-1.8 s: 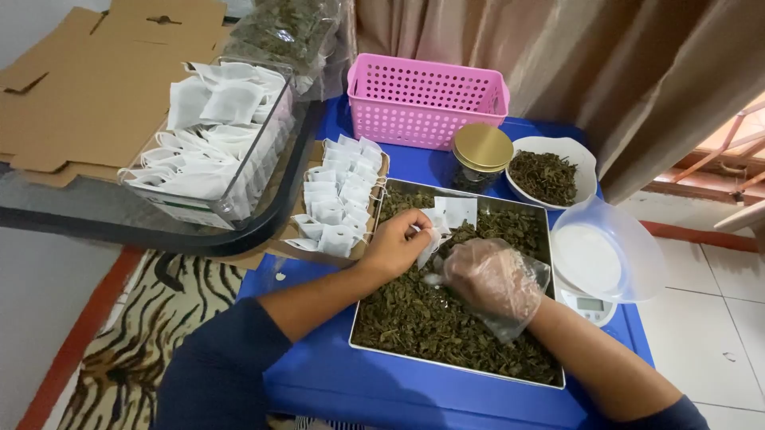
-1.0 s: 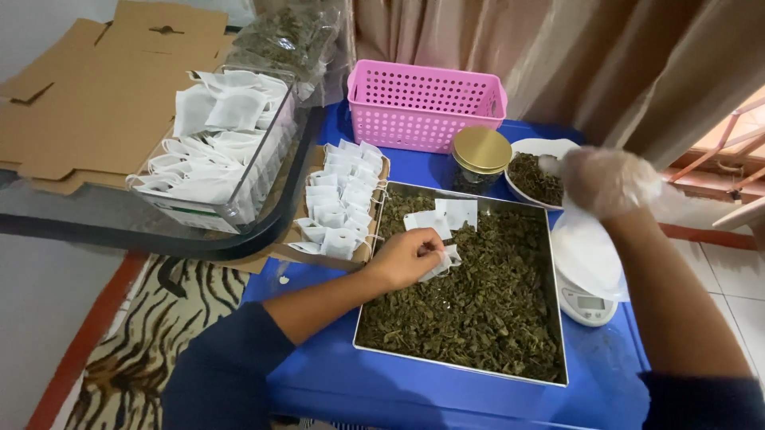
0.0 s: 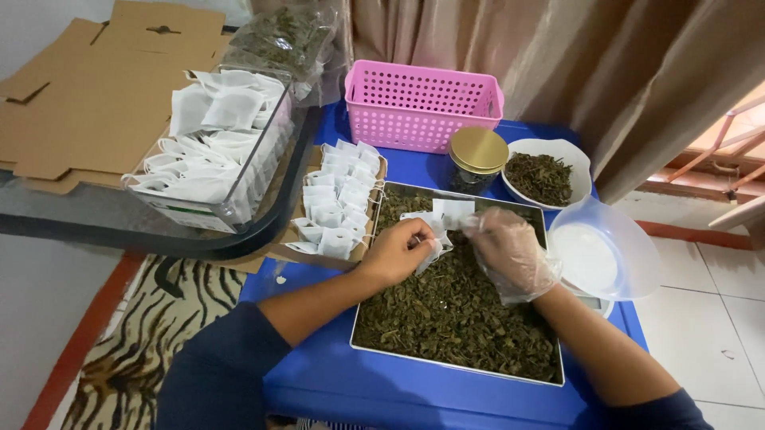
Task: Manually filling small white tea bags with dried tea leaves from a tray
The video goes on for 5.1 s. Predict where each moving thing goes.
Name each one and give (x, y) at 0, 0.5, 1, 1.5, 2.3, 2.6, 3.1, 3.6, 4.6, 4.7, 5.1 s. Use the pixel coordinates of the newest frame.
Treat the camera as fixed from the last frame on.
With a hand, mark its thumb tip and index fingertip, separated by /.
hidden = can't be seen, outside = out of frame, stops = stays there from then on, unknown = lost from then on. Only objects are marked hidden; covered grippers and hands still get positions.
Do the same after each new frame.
right hand: (461, 239)/(477, 237) (453, 241)/(453, 232) (449, 241)/(458, 236) (443, 267)/(444, 268) (574, 195)/(575, 174) (562, 185)/(554, 177) (453, 234)/(460, 239) (439, 252)/(452, 256) (437, 262)/(448, 263) (442, 252)/(453, 256) (457, 235)/(463, 233)

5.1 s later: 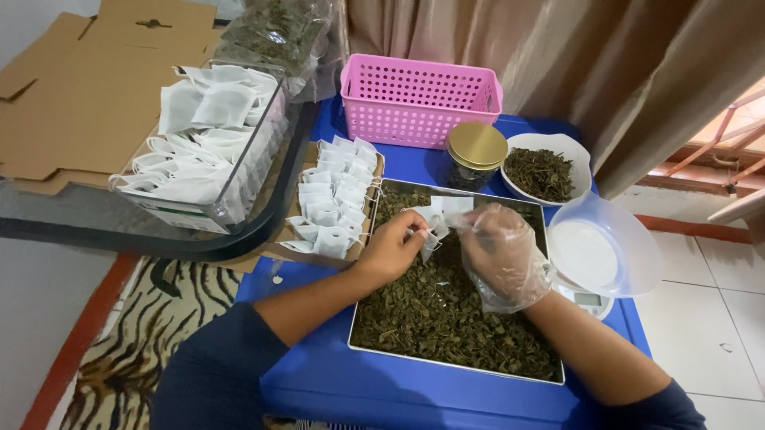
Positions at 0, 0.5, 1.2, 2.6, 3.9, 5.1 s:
right hand: (456, 233)/(462, 231) (452, 238)/(453, 239) (478, 208)/(482, 208) (422, 290)/(409, 264) (487, 226)/(480, 225) (445, 251)/(448, 248)

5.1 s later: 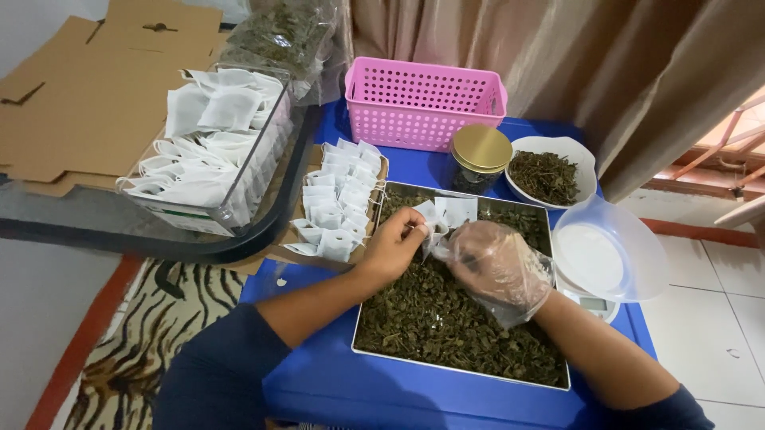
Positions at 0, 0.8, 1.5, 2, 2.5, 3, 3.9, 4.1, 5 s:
small white tea bag: (433, 241) (434, 244) (433, 250) (431, 238) (434, 244) (434, 251) (436, 256) stops
left hand: (421, 229)/(424, 229) (430, 236)/(430, 233) (429, 239)/(433, 240) (421, 227)/(425, 227) (426, 234)/(429, 236) (430, 238)/(434, 238) (428, 237)/(433, 240) (428, 238)/(433, 241) (431, 243)/(436, 248)
right hand: (448, 255)/(451, 251) (459, 230)/(460, 226) (442, 241)/(446, 238) (434, 261)/(442, 259) (467, 226)/(465, 218) (452, 234)/(454, 226) (454, 237)/(449, 240) (452, 235)/(447, 239) (453, 243)/(466, 249)

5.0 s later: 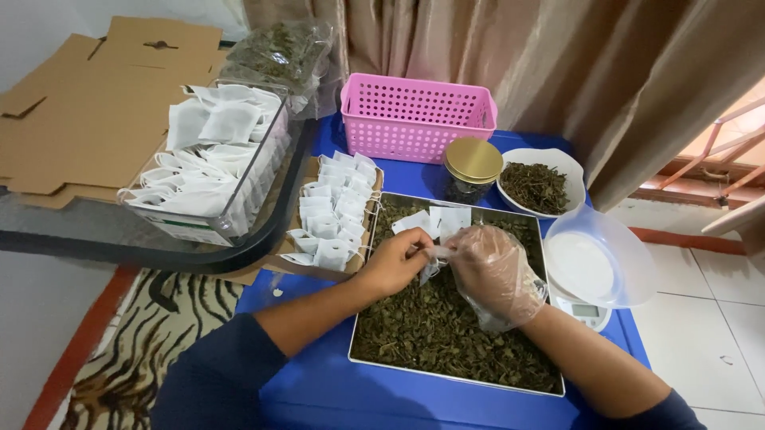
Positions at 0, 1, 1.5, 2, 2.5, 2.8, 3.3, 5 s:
small white tea bag: (429, 266) (426, 264) (446, 266) (435, 267) (439, 259) (440, 258) (436, 266) (591, 239)
left hand: (427, 251)/(432, 256) (425, 249)/(429, 249) (430, 246)/(442, 237) (425, 249)/(430, 253) (425, 247)/(428, 251) (429, 253)/(432, 251) (434, 257)/(440, 253) (432, 270)/(443, 256)
right hand: (449, 251)/(462, 257) (440, 256)/(447, 256) (455, 242)/(455, 241) (441, 256)/(444, 249) (437, 251)/(446, 248) (442, 246)/(449, 245) (437, 253)/(448, 262) (614, 256)/(621, 215)

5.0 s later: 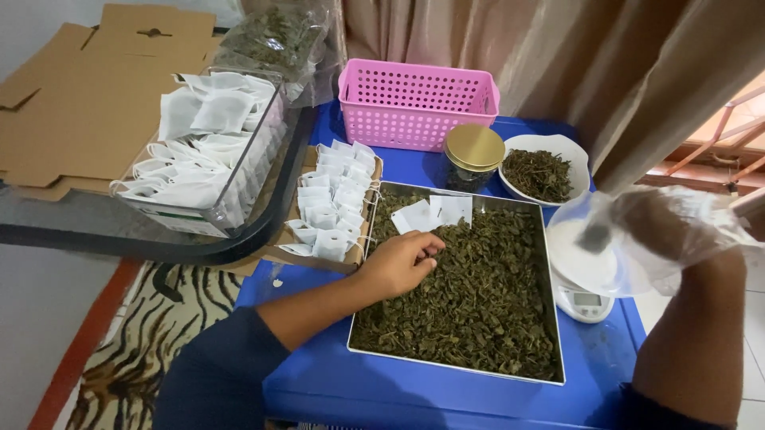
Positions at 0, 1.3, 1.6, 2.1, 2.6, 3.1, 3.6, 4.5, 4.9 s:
small white tea bag: (452, 210) (438, 256) (452, 248) (440, 259) (437, 263) (436, 265) (436, 244) stops
left hand: (433, 262)/(444, 248) (426, 243)/(429, 242) (433, 253)/(437, 253) (433, 246)/(433, 232) (430, 248)/(441, 242) (434, 243)/(442, 236) (436, 246)/(442, 230) (425, 238)/(428, 236) (424, 238)/(431, 240)
right hand: (619, 246)/(626, 205) (446, 251)/(454, 264) (455, 250)/(459, 235) (457, 255)/(461, 253) (454, 255)/(457, 252) (447, 266)/(454, 263) (455, 265)/(452, 259) (456, 258)/(459, 251) (468, 260)/(466, 264)

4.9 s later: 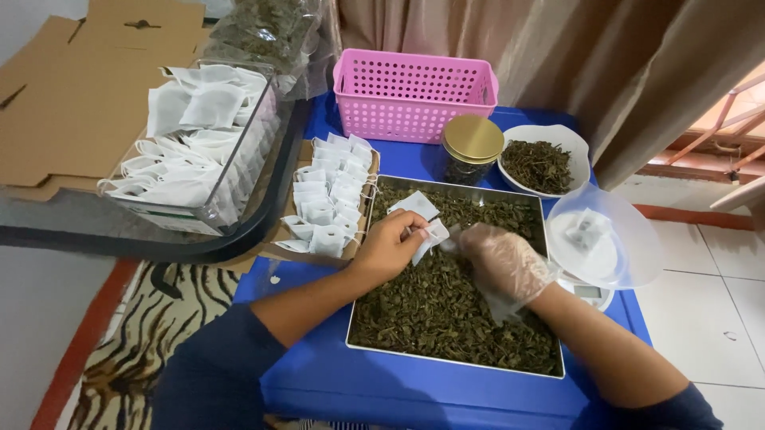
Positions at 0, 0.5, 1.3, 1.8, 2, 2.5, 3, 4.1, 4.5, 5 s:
small white tea bag: (430, 239) (434, 246) (432, 255) (434, 245) (432, 245) (433, 245) (432, 246) (432, 245) (431, 253) (432, 259)
left hand: (420, 230)/(427, 232) (425, 241)/(429, 239) (430, 248)/(433, 248) (422, 241)/(425, 240) (421, 241)/(426, 241) (422, 241)/(426, 241) (421, 240)/(425, 241) (422, 242)/(426, 243) (425, 244)/(429, 244) (426, 247)/(430, 247)
right hand: (465, 252)/(463, 256) (462, 229)/(467, 226) (459, 243)/(461, 248) (457, 244)/(459, 241) (476, 240)/(483, 239) (490, 198)/(500, 214) (540, 157)/(548, 159) (458, 217)/(462, 217) (452, 231)/(451, 234) (450, 241)/(449, 240)

